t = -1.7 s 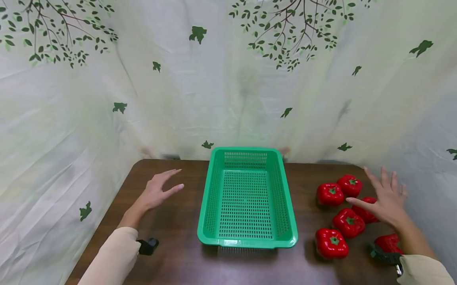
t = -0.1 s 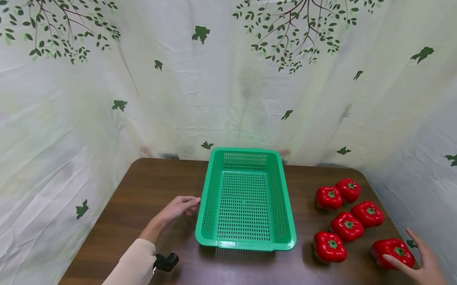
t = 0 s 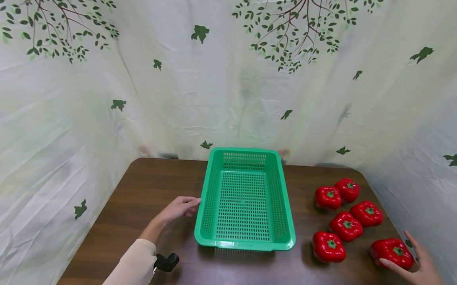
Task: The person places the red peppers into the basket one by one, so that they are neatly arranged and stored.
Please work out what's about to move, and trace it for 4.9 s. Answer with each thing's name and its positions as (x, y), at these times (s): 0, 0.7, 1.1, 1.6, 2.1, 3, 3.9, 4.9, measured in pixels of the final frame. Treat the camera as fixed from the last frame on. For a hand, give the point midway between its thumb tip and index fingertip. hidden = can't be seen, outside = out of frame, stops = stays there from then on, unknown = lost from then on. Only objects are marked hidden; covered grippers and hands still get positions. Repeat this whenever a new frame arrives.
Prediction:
red bell pepper: (391, 253) (391, 253) (391, 253) (394, 250) (394, 240) (396, 219) (357, 194) (335, 184)

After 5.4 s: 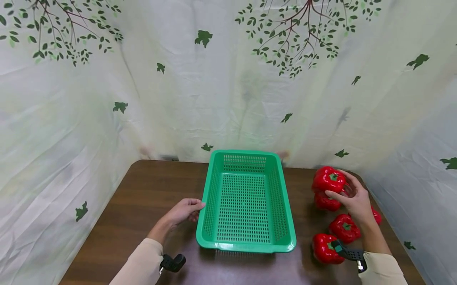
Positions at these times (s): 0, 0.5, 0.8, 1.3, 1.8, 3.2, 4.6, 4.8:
red bell pepper: (329, 180) (313, 176) (302, 171) (285, 165) (270, 163) (247, 165) (230, 169) (229, 170)
right hand: (327, 179) (311, 173) (301, 169) (282, 163) (266, 161) (243, 163) (226, 169) (225, 170)

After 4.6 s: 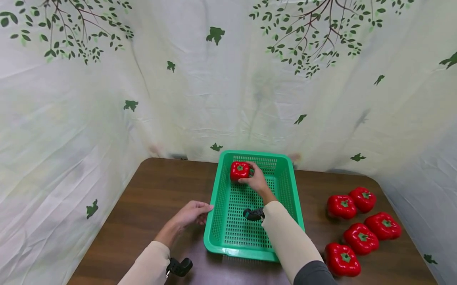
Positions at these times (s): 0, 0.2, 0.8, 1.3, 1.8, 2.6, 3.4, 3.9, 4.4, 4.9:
right hand: (236, 171) (235, 171) (234, 170) (240, 167) (252, 166) (270, 171) (284, 182) (302, 186) (323, 193) (344, 205)

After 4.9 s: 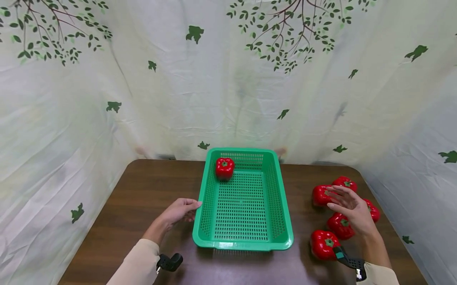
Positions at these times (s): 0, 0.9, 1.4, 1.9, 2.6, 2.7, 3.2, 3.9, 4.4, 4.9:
red bell pepper: (341, 226) (341, 226) (341, 226) (343, 222) (343, 223) (344, 223) (344, 216) (340, 205) (334, 198) (323, 193)
right hand: (325, 194) (343, 210) (338, 214) (338, 218) (338, 220) (338, 219) (338, 211) (334, 200) (329, 194) (320, 189)

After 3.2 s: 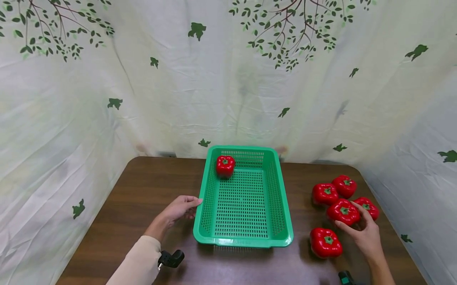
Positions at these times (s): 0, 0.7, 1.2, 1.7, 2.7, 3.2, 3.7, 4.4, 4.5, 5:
red bell pepper: (343, 213) (340, 202) (334, 196) (323, 191) (298, 181) (284, 178) (270, 176) (254, 175) (251, 175) (243, 177)
right hand: (338, 209) (334, 198) (329, 192) (320, 187) (296, 177) (280, 175) (266, 173) (249, 171) (246, 171) (238, 172)

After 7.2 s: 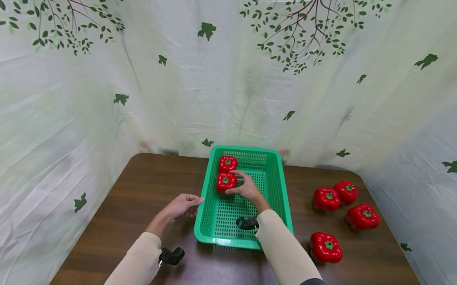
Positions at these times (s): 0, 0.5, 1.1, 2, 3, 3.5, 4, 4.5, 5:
red bell pepper: (326, 247) (326, 247) (326, 247) (326, 247) (326, 247) (326, 247) (326, 247) (334, 247) (334, 240)
right hand: (221, 181) (220, 181) (226, 180) (245, 184) (300, 197) (314, 214) (321, 233) (318, 241) (320, 234)

